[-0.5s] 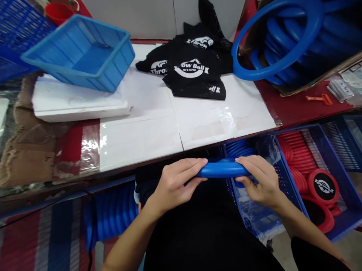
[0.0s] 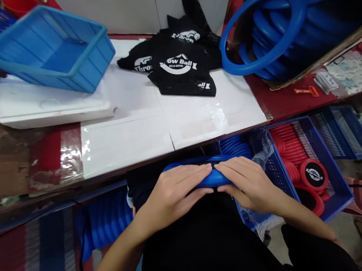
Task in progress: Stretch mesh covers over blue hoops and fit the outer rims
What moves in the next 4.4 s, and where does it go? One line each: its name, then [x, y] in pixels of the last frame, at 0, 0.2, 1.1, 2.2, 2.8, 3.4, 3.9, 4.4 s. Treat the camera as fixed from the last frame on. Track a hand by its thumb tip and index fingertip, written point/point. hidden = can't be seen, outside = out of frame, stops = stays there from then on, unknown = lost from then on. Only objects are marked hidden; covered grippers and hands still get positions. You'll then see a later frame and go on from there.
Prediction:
blue hoop with black mesh cover: [205, 172] [203, 171] [209, 166] [225, 161] [221, 161] [213, 168] [209, 174] [210, 170]
left hand: [210, 188]/[214, 171] [208, 184]/[213, 172] [189, 180]/[195, 163] [219, 173]/[222, 154] [213, 170]/[216, 151] [201, 184]/[206, 163] [204, 190]/[208, 174] [190, 187]/[197, 166]
right hand: [218, 186]/[213, 169] [217, 183]/[213, 169] [231, 174]/[222, 159] [231, 166]/[228, 149] [228, 162]/[227, 153] [229, 181]/[225, 159] [221, 189]/[220, 171] [232, 183]/[226, 162]

